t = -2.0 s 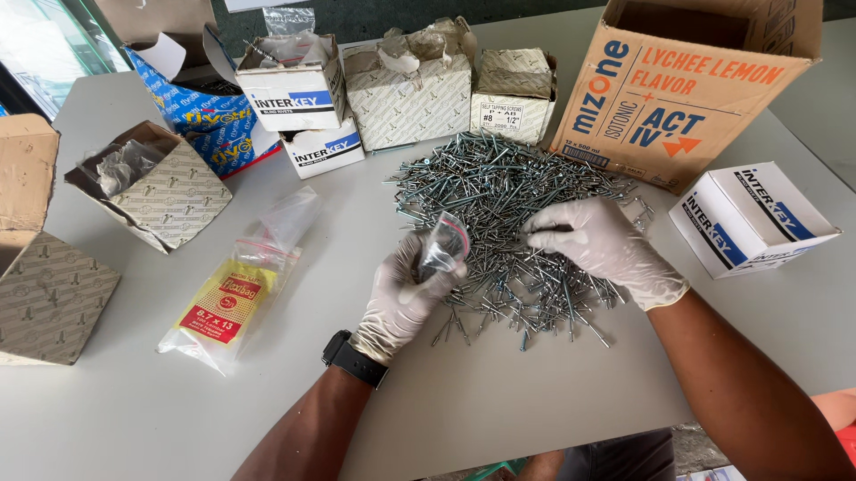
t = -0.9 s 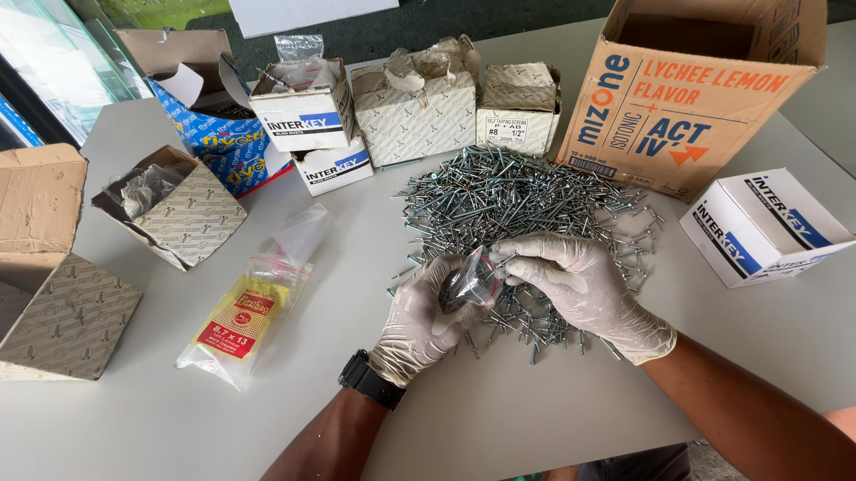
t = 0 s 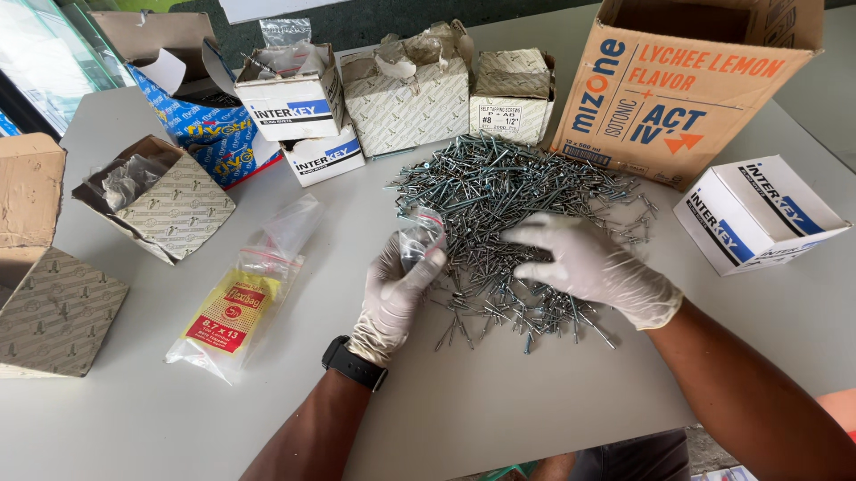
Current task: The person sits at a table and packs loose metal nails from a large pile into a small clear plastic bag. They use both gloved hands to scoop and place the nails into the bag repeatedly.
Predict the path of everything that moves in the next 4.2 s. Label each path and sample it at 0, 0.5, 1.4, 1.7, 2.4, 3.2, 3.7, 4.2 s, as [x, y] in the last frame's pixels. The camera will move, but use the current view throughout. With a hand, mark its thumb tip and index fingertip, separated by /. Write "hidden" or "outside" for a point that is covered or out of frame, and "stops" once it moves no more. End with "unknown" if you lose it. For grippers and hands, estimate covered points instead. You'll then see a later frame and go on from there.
small clear zip bag: [421, 242] [430, 246] [460, 264] [469, 270] [474, 278] [411, 240] [420, 245] [435, 250]
pinch of metal nails: hidden [512, 243] [511, 230] [490, 251] hidden hidden hidden hidden
left hand: [447, 248]/[437, 233] [459, 260]/[447, 246] [475, 281]/[459, 250] [481, 288]/[467, 255] [493, 299]/[477, 261] [428, 241]/[425, 228] [448, 259]/[437, 238] [457, 266]/[443, 255]
right hand: [514, 265]/[504, 237] [516, 242]/[509, 235] [520, 232]/[513, 216] [505, 254]/[502, 237] [491, 271]/[496, 251] [527, 219]/[530, 210] [474, 272]/[467, 248] [504, 247]/[496, 235]

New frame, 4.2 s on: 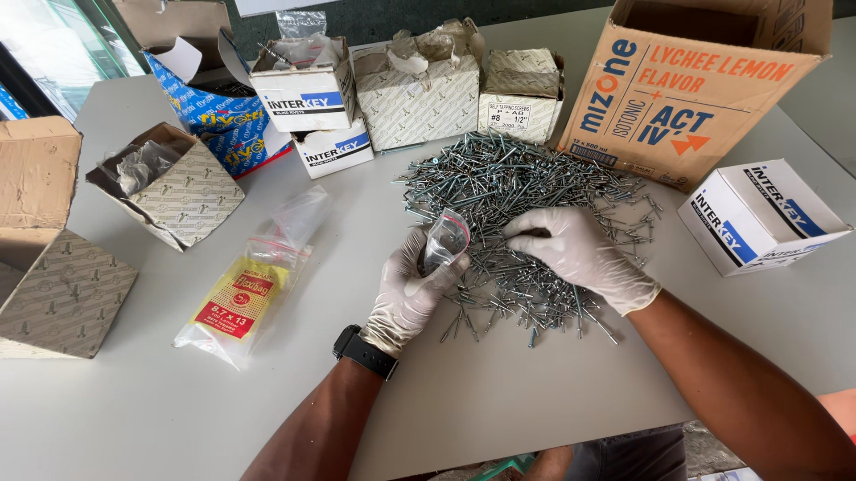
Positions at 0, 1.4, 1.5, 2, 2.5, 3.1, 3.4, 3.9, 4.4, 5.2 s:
small clear zip bag: [445, 242] [481, 265] [480, 264] [485, 273] [483, 268] [482, 268] [482, 269] [486, 278] [477, 262] [440, 242]
left hand: [467, 258]/[453, 247] [496, 283]/[485, 253] [497, 284]/[485, 255] [499, 288]/[489, 253] [502, 288]/[493, 255] [501, 289]/[489, 255] [501, 287]/[489, 252] [502, 296]/[495, 263] [492, 286]/[480, 259] [463, 258]/[443, 240]
right hand: [513, 241]/[505, 230] [507, 238]/[508, 225] [512, 237]/[512, 224] [505, 251]/[510, 235] [502, 258]/[503, 245] [515, 243]/[508, 223] [515, 248]/[512, 228] [500, 252]/[485, 242] [520, 242]/[512, 225] [506, 253]/[501, 248]

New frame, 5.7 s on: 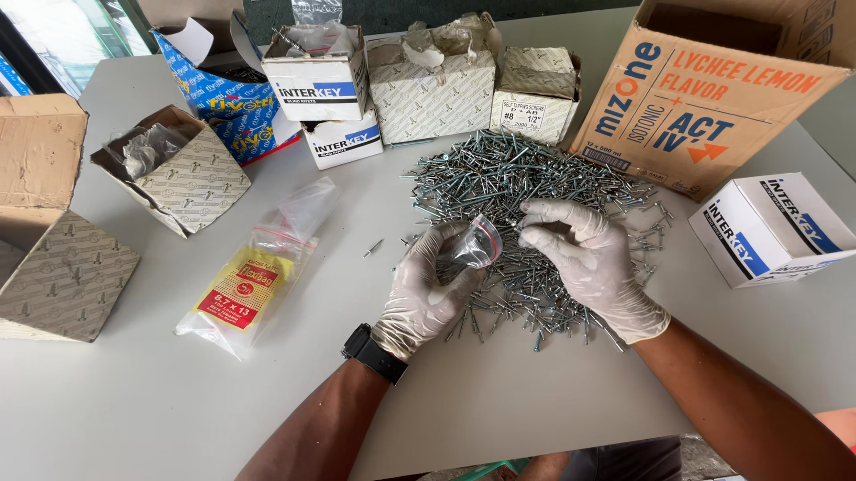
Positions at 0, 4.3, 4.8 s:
small clear zip bag: [472, 247] [461, 273] [460, 277]
right hand: [531, 234]/[529, 207] [502, 257]/[498, 256] [499, 254]/[497, 254]

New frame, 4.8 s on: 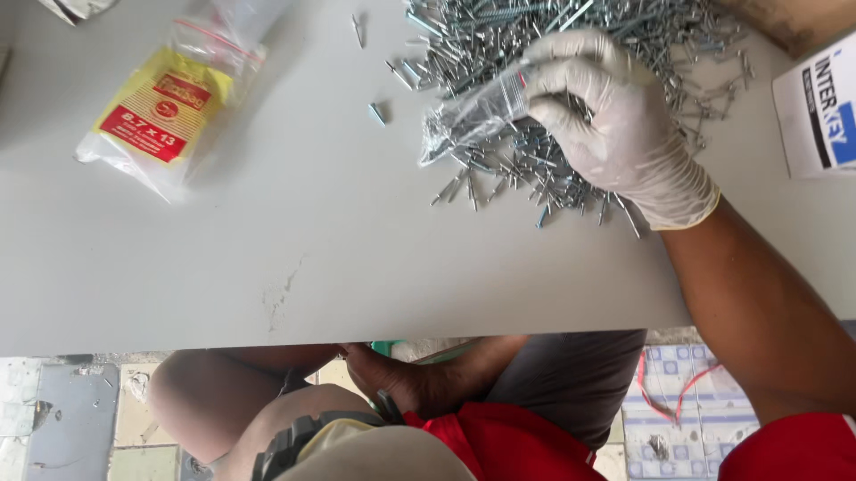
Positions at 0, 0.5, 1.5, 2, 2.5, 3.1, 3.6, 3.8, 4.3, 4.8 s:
small clear zip bag: [472, 115] [481, 107] [479, 90] [482, 94] [502, 93] [464, 67] [468, 72] [461, 61] [468, 66] [484, 79]
right hand: [533, 86]/[531, 85] [553, 87]/[540, 85] [557, 101]/[553, 88] [595, 38]/[596, 14] [558, 56]/[556, 39] [572, 69]/[564, 56] [540, 91]/[537, 77] [553, 88]/[550, 78] [581, 55]/[569, 49] [576, 54]/[563, 41]

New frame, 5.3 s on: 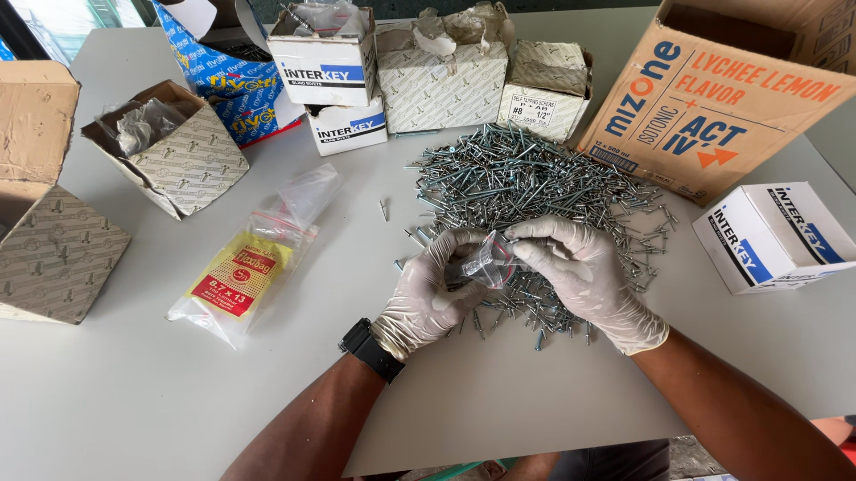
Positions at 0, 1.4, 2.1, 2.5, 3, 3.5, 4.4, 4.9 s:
small clear zip bag: [483, 265] [473, 257] [474, 252] [485, 262] [489, 263] [488, 268] [465, 243] [462, 247]
left hand: [500, 286]/[499, 243] [496, 285]/[481, 236] [503, 277]/[487, 241] [508, 291]/[497, 248] [507, 290]/[501, 246] [509, 292]/[503, 250] [486, 271]/[466, 219] [470, 274]/[471, 237]
right hand: [518, 247]/[513, 235] [504, 302]/[502, 286] [538, 242]/[529, 230] [527, 245]/[521, 232] [530, 251]/[512, 228] [516, 259]/[510, 230] [488, 304]/[470, 281] [515, 262]/[501, 244]

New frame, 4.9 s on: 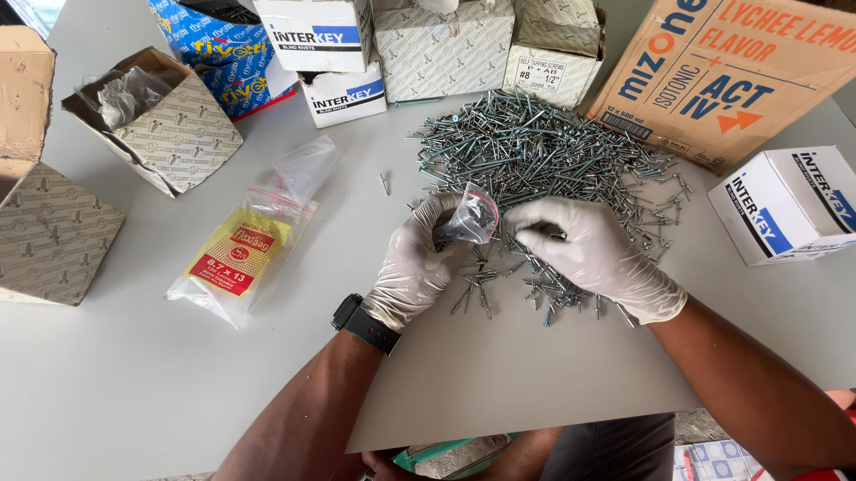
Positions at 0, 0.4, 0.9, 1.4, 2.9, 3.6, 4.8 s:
small clear zip bag: [469, 218] [491, 232] [483, 227] [438, 197] [434, 198] [481, 226] [443, 204]
pinch of metal nails: [515, 230] [526, 216] hidden hidden hidden hidden hidden
left hand: [478, 246]/[479, 207] [486, 257]/[492, 219] [494, 236]/[491, 202] [455, 210]/[450, 188] [455, 206]/[447, 177] [483, 238]/[484, 195] [461, 218]/[452, 175]
right hand: [525, 233]/[510, 214] [539, 211]/[538, 194] [529, 219]/[536, 197] [470, 294]/[465, 271] [525, 266]/[497, 250] [527, 226]/[526, 203] [485, 289]/[469, 267]

